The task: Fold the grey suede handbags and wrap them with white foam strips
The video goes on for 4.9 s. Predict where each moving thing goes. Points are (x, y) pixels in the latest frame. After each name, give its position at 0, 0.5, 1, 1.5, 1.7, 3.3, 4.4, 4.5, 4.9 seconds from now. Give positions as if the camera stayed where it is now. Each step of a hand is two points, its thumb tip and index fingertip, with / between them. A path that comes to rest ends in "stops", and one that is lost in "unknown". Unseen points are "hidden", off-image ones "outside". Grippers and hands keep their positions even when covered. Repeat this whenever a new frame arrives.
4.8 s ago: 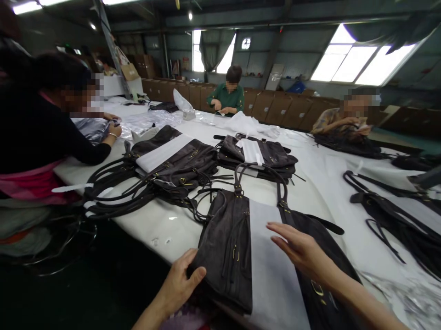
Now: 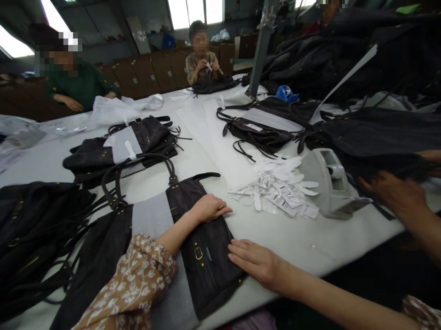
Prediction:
grey suede handbag with white foam strip: (155, 252) (151, 261) (150, 273) (153, 265) (152, 264) (120, 230) stops
white hang tag in clear sleeve: hidden hidden hidden hidden hidden hidden (137, 231) (146, 226) (147, 205)
left hand: (232, 210)/(220, 212) (228, 272)/(222, 226) (216, 312)/(220, 277) (217, 310)/(221, 276) (218, 305)/(220, 273) (95, 320)/(98, 293) (116, 198)/(115, 204) (114, 196)/(115, 202) (104, 201)/(111, 201)
right hand: (246, 266)/(227, 259) (239, 277)/(224, 260) (244, 284)/(231, 279) (210, 254)/(204, 228) (209, 249)/(207, 222) (236, 201)/(236, 203) (107, 211)/(116, 216) (112, 207)/(117, 212) (113, 201)/(120, 205)

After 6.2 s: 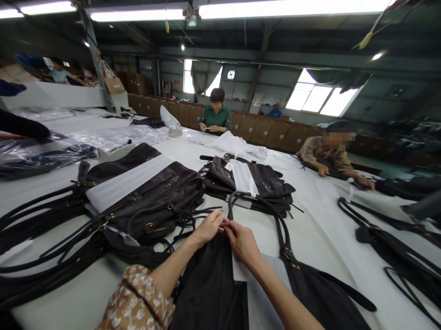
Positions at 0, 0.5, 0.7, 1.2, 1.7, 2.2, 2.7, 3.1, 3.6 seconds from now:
white hang tag in clear sleeve: (239, 268) (240, 269) (241, 269) (236, 265) (217, 235) (218, 224) (225, 226) (224, 241) (225, 233)
left hand: (227, 213)/(227, 220) (231, 223)/(228, 223) (231, 223)/(227, 226) (229, 222)/(227, 227) (223, 215)/(221, 223) (219, 214)/(221, 212) (220, 223)/(218, 214) (229, 236)/(228, 231) (227, 226)/(224, 216)
right hand: (228, 226)/(224, 227) (229, 225)/(226, 230) (230, 227)/(226, 231) (233, 225)/(230, 231) (233, 235)/(227, 231) (226, 225)/(223, 225) (236, 230)/(229, 231) (233, 244)/(227, 246) (233, 237)/(232, 229)

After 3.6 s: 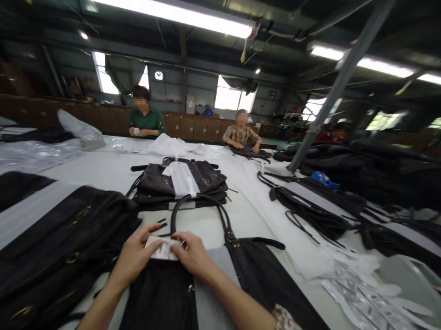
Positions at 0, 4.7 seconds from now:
white hang tag in clear sleeve: (163, 248) outside

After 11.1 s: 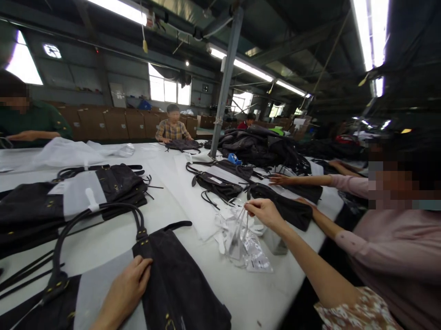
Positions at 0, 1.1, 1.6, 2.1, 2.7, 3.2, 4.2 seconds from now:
grey suede handbag with white foam strip: (114, 301) (114, 301) (114, 301) (114, 301) (114, 301) (114, 301) outside
bunch of plastic-sleeved hang tags: (247, 242) (166, 144) (155, 156) stops
right hand: (245, 204)/(245, 210) (159, 123)/(161, 124) unknown

